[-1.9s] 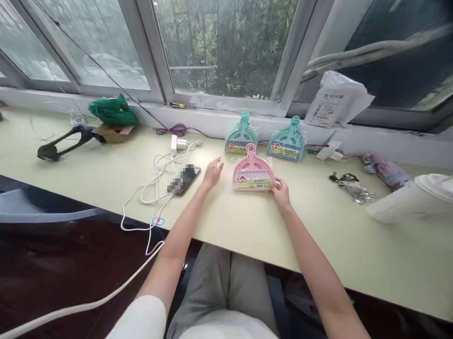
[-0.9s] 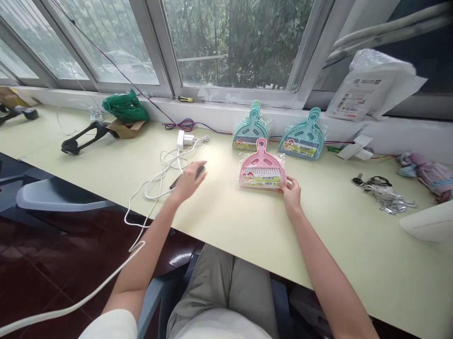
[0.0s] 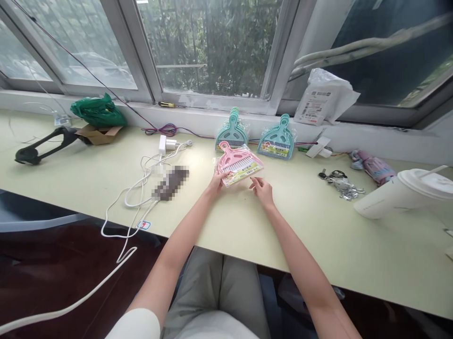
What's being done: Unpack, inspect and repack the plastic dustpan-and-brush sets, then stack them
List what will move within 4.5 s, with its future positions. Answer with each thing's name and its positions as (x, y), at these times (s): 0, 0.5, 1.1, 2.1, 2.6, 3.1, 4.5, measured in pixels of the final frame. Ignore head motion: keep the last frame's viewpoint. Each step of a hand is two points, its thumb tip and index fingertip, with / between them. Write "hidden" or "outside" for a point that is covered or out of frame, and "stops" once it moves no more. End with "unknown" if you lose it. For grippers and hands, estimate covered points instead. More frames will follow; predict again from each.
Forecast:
pink dustpan: (238, 164) (247, 173) (262, 170) (243, 182) (247, 185) (227, 161) (260, 192)
pink brush: (236, 162) (245, 171) (260, 167) (243, 184) (248, 186) (248, 186) (258, 192)
colorful label card: (243, 172) (253, 181) (265, 176) (312, 186) stops
clear plastic bag: (239, 166) (245, 173) (186, 157) stops
left hand: (232, 172)/(227, 163) (235, 174)/(230, 171) (187, 163)/(179, 159) (234, 172)/(238, 170) (242, 176)/(248, 171) (216, 166)/(218, 157) (240, 186)/(247, 184)
right hand: (253, 178)/(250, 181) (257, 180)/(263, 178) (271, 178)/(274, 174) (260, 178)/(259, 177) (255, 179)/(256, 180) (254, 179)/(258, 179) (250, 186)/(250, 187)

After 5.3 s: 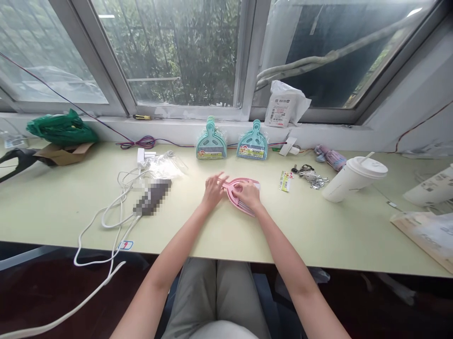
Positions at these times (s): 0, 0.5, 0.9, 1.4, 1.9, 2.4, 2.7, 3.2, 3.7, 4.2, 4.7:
pink dustpan: (243, 195) (222, 178) (213, 175) (213, 177) (220, 177) (223, 177) (229, 180) (232, 178) (226, 185) (224, 184) (226, 176)
pink brush: (241, 194) (223, 180) (214, 176) (215, 178) (220, 177) (222, 176) (228, 178) (231, 176) (225, 184) (223, 183) (225, 175)
colorful label card: (286, 181) (286, 179) (247, 182) (241, 183) (227, 182) (230, 184) (235, 183) (239, 181) (233, 188) (231, 188) (232, 180)
clear plastic bag: (164, 166) (164, 166) (164, 166) (164, 166) (164, 166) (164, 166) (164, 167) (183, 178) (188, 176) (201, 175) (211, 166)
left hand: (224, 187)/(227, 178) (216, 183)/(217, 174) (206, 176)/(206, 172) (210, 177)/(209, 173) (221, 185)/(219, 174) (222, 185)/(222, 172) (191, 174)/(191, 170) (200, 182)/(193, 177) (192, 181)/(195, 175) (210, 180)/(214, 175) (202, 170)/(200, 168)
right hand: (234, 188)/(236, 187) (269, 179)/(273, 174) (262, 185)/(252, 182) (245, 181)/(244, 181) (223, 189)/(227, 179) (232, 186)/(235, 179) (236, 185)/(238, 180) (240, 184)/(242, 178) (236, 188)/(238, 182) (232, 188)/(233, 182) (233, 185)/(234, 180)

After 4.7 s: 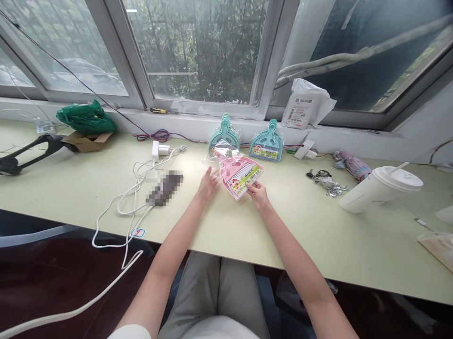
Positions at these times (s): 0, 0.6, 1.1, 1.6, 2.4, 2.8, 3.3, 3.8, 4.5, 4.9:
pink dustpan: (239, 174) (240, 173) (244, 168) (251, 170) (246, 171) (247, 170) (242, 171) (232, 177) (239, 179) (239, 178)
pink brush: (238, 173) (239, 172) (243, 168) (251, 171) (246, 171) (247, 170) (241, 170) (232, 175) (238, 177) (238, 177)
colorful label card: (246, 179) (245, 179) (249, 178) (251, 183) (252, 182) (252, 181) (245, 179) (236, 181) (241, 185) (241, 187)
clear plastic bag: (225, 163) (232, 169) (241, 168) (251, 172) (245, 174) (247, 172) (242, 174) (232, 178) (239, 181) (239, 179)
left hand: (215, 167)/(213, 164) (236, 180)/(236, 171) (241, 183)/(236, 174) (242, 183)/(239, 173) (242, 183)/(241, 173) (241, 182)/(243, 177) (237, 181)/(237, 174) (226, 181)/(230, 176) (232, 186)/(235, 179) (233, 185)/(233, 177)
right hand: (246, 184)/(247, 179) (246, 183)/(248, 178) (250, 181)/(251, 178) (263, 176)/(257, 175) (254, 180)/(260, 175) (255, 179)/(258, 175) (254, 178)/(253, 180) (255, 182)/(255, 181) (260, 181)/(257, 182) (254, 183)/(258, 175)

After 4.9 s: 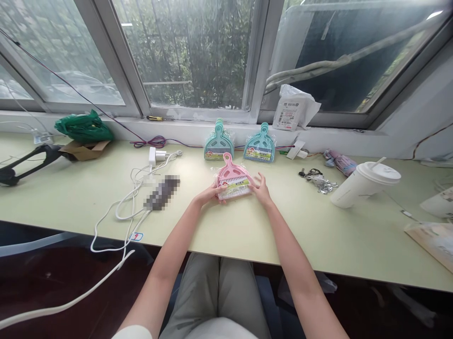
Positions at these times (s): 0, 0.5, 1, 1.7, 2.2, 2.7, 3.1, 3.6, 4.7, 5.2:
pink dustpan: (233, 179) (256, 167) (278, 162) (261, 147) (259, 142) (258, 141) (258, 142) (258, 146) stops
pink brush: (232, 178) (256, 167) (278, 162) (261, 147) (259, 142) (258, 142) (258, 143) (258, 147) stops
colorful label card: (235, 187) (253, 177) (275, 170) (259, 156) (258, 150) (256, 150) (255, 152) (255, 157) stops
clear plastic bag: (233, 180) (256, 168) (278, 163) (261, 148) (259, 143) (257, 142) (258, 144) (258, 147) stops
light blue dustpan: (219, 144) (219, 144) (219, 144) (219, 144) (219, 144) (219, 144) (219, 144) (218, 146) (234, 173) (224, 174)
light blue brush: (219, 146) (219, 146) (219, 146) (219, 146) (219, 146) (219, 146) (219, 146) (218, 148) (232, 172) (223, 172)
colorful label card: (216, 155) (216, 155) (216, 155) (216, 155) (216, 155) (216, 155) (216, 155) (218, 157) (239, 177) (230, 178)
clear plastic bag: (219, 145) (219, 145) (219, 145) (219, 145) (219, 145) (219, 145) (219, 145) (218, 147) (232, 173) (223, 175)
left hand: (227, 186)/(228, 178) (237, 183)/(237, 167) (249, 160)/(251, 150) (244, 147)/(241, 143) (249, 151)/(243, 142) (248, 146)/(243, 142) (244, 154)/(238, 147) (219, 163)/(218, 156) (222, 176)/(223, 174) (216, 179)/(212, 173)
right hand: (248, 184)/(251, 176) (267, 178)/(268, 175) (289, 172)/(290, 170) (273, 158)/(275, 152) (268, 152)/(273, 146) (266, 150)/(274, 143) (265, 153)/(277, 146) (252, 176)/(249, 172) (257, 179)/(258, 168) (252, 180)/(247, 182)

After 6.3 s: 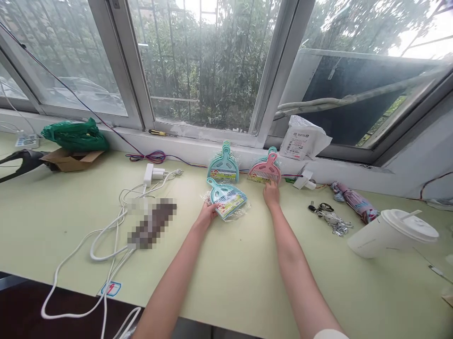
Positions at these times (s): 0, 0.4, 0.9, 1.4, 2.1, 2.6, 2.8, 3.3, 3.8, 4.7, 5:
light blue dustpan: (227, 200) (227, 200) (228, 200) (228, 193) (236, 212) (256, 206) (247, 208) (229, 207) (243, 230) (227, 220) (227, 220)
light blue brush: (226, 199) (226, 199) (227, 199) (227, 193) (235, 210) (255, 204) (246, 206) (229, 208) (241, 232) (278, 233) (278, 234)
colorful label card: (231, 205) (232, 205) (233, 206) (233, 202) (243, 221) (260, 216) (253, 217) (294, 211) (290, 218) stops
clear plastic bag: (228, 201) (228, 201) (228, 201) (230, 197) (235, 215) (201, 203) (189, 199) stops
left hand: (220, 203)/(214, 196) (220, 204)/(214, 197) (221, 204)/(215, 197) (222, 204)/(219, 196) (211, 199)/(216, 200) unknown
right hand: (267, 188)/(263, 183) (264, 183)/(264, 181) (264, 181)/(261, 178) (249, 204)/(245, 206) (248, 222)/(249, 218) (262, 218)/(264, 215) (255, 221)/(256, 217) (283, 211)/(277, 223) (252, 220)/(251, 225) (263, 224)/(263, 220) (265, 226)/(263, 220)

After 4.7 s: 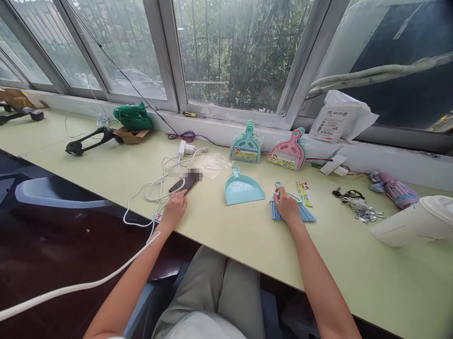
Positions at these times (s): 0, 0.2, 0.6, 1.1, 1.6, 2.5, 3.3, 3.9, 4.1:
light blue brush: (291, 207) (291, 208) (291, 207) (291, 207) (289, 206) (287, 206) (296, 213) (298, 213) (300, 214)
white charging cable: (156, 186) (158, 187) (151, 180) stops
left hand: (187, 199)/(190, 192) (189, 195)/(190, 188) (181, 176)/(182, 172) (189, 185)/(188, 175) (192, 183)/(194, 175) (187, 190)/(186, 181) (227, 180)/(224, 175) (232, 186)/(230, 191) (233, 185)/(231, 191)
right hand: (276, 195)/(276, 193) (277, 198)/(277, 193) (277, 198)/(277, 191) (276, 198)/(275, 191) (273, 197)/(272, 191) (273, 197)/(271, 192) (279, 196)/(286, 199) (287, 200)/(290, 195) (289, 201)/(293, 197)

